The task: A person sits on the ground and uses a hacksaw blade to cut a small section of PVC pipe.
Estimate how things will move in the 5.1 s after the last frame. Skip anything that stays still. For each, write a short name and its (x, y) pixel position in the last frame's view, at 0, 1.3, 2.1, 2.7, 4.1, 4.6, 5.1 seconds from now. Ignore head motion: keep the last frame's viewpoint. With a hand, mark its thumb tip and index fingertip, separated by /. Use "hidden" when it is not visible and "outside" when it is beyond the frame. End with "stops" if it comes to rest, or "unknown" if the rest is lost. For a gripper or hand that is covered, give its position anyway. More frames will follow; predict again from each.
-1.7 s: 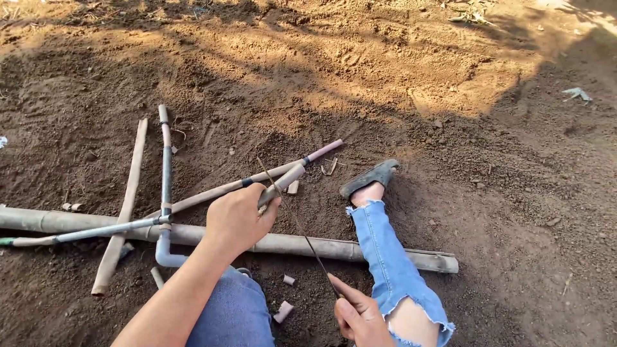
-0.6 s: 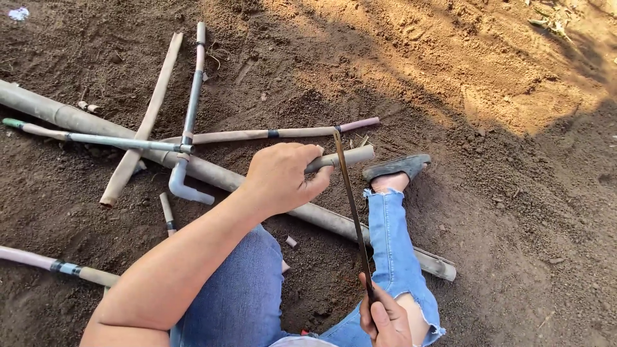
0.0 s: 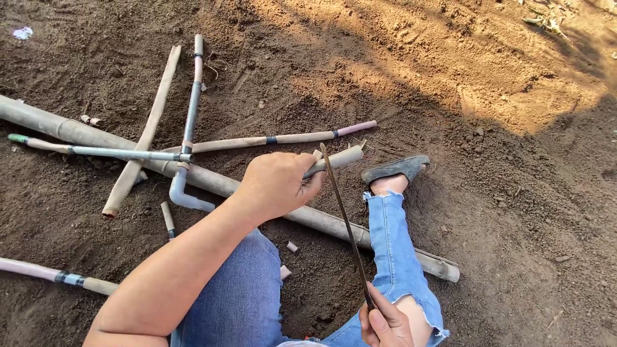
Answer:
short grey PVC pipe: (330, 162) (328, 161) (325, 156) (349, 186) (338, 164) (324, 156) (340, 162)
hacksaw blade: (346, 224) (330, 201) (327, 195) (337, 185) (337, 177) (327, 173) (337, 166)
left hand: (318, 171)/(306, 171) (318, 174)/(309, 172) (312, 171)/(296, 170) (320, 188)/(309, 186) (322, 173)/(313, 162) (310, 165)/(294, 167) (318, 175)/(306, 174)
right hand: (373, 314)/(367, 286) (357, 286)/(351, 261) (351, 278)/(347, 253) (354, 269)/(349, 244) (374, 276)/(375, 244) (360, 268)/(360, 230) (361, 263)/(364, 225)

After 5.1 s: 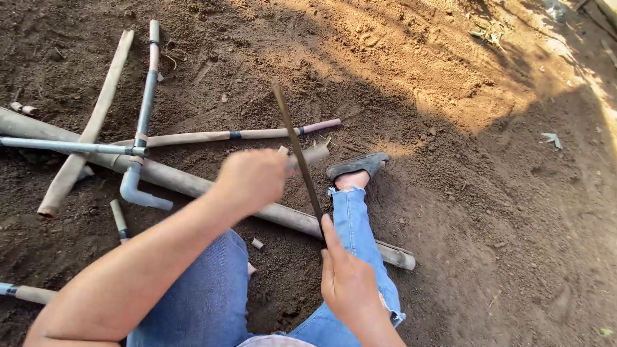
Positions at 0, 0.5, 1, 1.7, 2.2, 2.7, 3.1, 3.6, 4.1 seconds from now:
short grey PVC pipe: (305, 158) (294, 152) (306, 158) (301, 155) (302, 159) (299, 162) (287, 150) (290, 151) (278, 151)
hacksaw blade: (302, 162) (293, 164) (305, 177) (321, 184) (309, 188) (312, 208) (303, 210) (291, 177) (280, 193)
left hand: (282, 171)/(270, 170) (277, 164)/(266, 165) (288, 169)/(279, 166) (288, 170)/(281, 169) (289, 171)/(277, 178) (287, 174)/(274, 182) (275, 163)/(261, 169) (274, 170)/(259, 173) (266, 168)/(248, 170)
right hand: (326, 258)/(329, 220) (324, 256)/(324, 220) (326, 271)/(334, 237) (341, 279)/(341, 249) (341, 282)/(334, 255) (344, 289)/(337, 266) (328, 276)/(322, 255) (324, 264)/(317, 244) (307, 276)/(305, 254)

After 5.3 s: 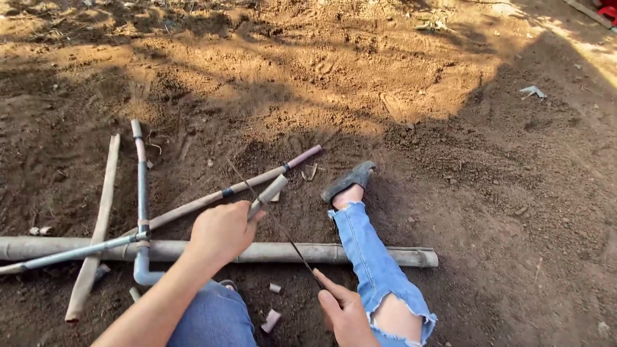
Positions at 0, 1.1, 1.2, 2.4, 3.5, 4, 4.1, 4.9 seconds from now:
short grey PVC pipe: (266, 195) (269, 185) (269, 184) (276, 191) (293, 211) (277, 190) (265, 184) (273, 192)
hacksaw blade: (275, 223) (319, 206) (319, 205) (304, 226) (288, 225) (284, 219) (281, 228) (281, 212)
left hand: (258, 211)/(240, 218) (266, 199)/(248, 205) (261, 196)/(249, 205) (271, 207)/(254, 208) (276, 224)/(268, 217) (265, 204)/(250, 210) (255, 196)/(239, 203) (263, 207)/(262, 209)
right hand: (321, 292)/(315, 272) (351, 286)/(338, 268) (354, 286)/(339, 270) (352, 295)/(342, 276) (322, 291)/(314, 265) (319, 290)/(311, 268) (317, 299)/(309, 278) (322, 284)/(313, 263)

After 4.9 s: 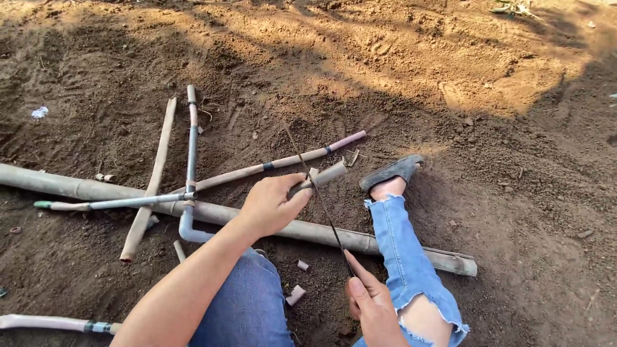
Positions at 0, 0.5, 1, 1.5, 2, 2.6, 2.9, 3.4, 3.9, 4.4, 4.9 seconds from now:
short grey PVC pipe: (317, 179) (314, 178) (314, 177) (317, 182) (334, 199) (317, 188) (332, 200) (307, 175) (304, 174) (305, 178) (300, 172)
hacksaw blade: (320, 200) (327, 229) (348, 208) (335, 215) (332, 197) (328, 216) (328, 200) (315, 222) (318, 217) (325, 228) (326, 214)
left hand: (305, 192)/(304, 194) (304, 191)/(297, 189) (304, 191)/(303, 187) (306, 200)/(303, 198) (323, 211)/(311, 212) (306, 201)/(291, 201) (318, 213)/(304, 214) (299, 189)/(284, 195) (298, 187)/(278, 190) (292, 187)/(282, 193) (291, 186)/(282, 184)
right hand: (353, 278)/(346, 255) (365, 312)/(358, 277) (376, 298)/(374, 266) (374, 300)/(367, 273) (367, 282)/(362, 258) (370, 295)/(362, 272) (360, 282)/(355, 260) (350, 300)/(345, 275) (353, 297)/(345, 270) (356, 306)/(352, 273) (368, 292)/(361, 259)

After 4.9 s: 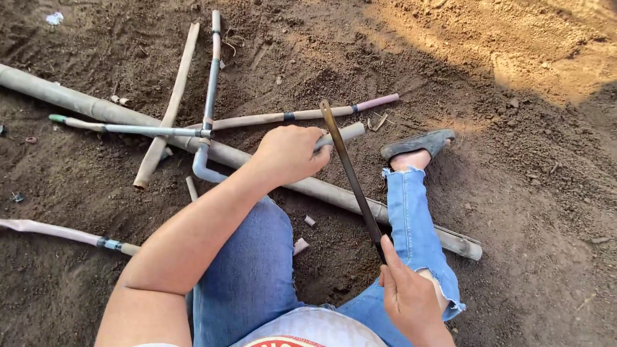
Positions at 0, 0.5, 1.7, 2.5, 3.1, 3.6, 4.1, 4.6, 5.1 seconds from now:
short grey PVC pipe: (336, 137) (337, 129) (344, 127) (361, 160) (373, 161) (366, 164) (350, 167) (350, 170) (341, 145)
hacksaw blade: (355, 186) (347, 165) (347, 154) (357, 148) (369, 147) (357, 164) (347, 158) (346, 160) (339, 164)
left hand: (324, 151)/(314, 148) (324, 142)/(308, 142) (324, 145)/(312, 146) (349, 174)/(330, 166) (357, 172)/(350, 165) (346, 175)/(334, 171) (340, 177)/(321, 179) (343, 180)/(323, 181) (333, 159)/(311, 164)
right hand: (385, 272)/(385, 240) (374, 254)/(377, 218) (371, 237)/(374, 198) (369, 234)/(377, 198) (380, 241)/(380, 210) (371, 233)/(367, 207) (366, 238)/(355, 217) (366, 237)/(356, 213) (363, 247)/(352, 225)

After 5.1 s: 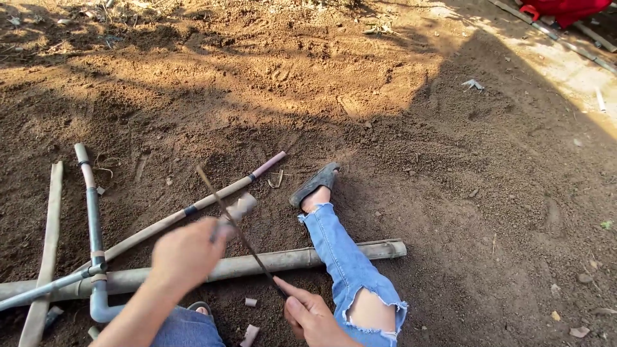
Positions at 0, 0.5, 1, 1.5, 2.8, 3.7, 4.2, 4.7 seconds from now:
short grey PVC pipe: (231, 216) (214, 210) (226, 219) (286, 211) (231, 175) (241, 147) (246, 134) (249, 148)
hacksaw blade: (240, 232) (235, 246) (244, 244) (304, 252) (256, 193) (260, 164) (262, 151) (270, 180)
left hand: (228, 231)/(212, 244) (205, 220)/(194, 232) (222, 234)/(213, 240) (278, 223)/(270, 225) (221, 186)/(236, 193) (249, 141)/(254, 152) (243, 145)/(239, 147) (243, 165)/(234, 161)
right hand: (290, 298)/(276, 281) (290, 309)/(276, 291) (295, 307)/(282, 290) (333, 328)/(324, 300) (326, 237)/(314, 217) (333, 152)/(336, 162) (320, 200)/(307, 174) (319, 225)/(305, 201)

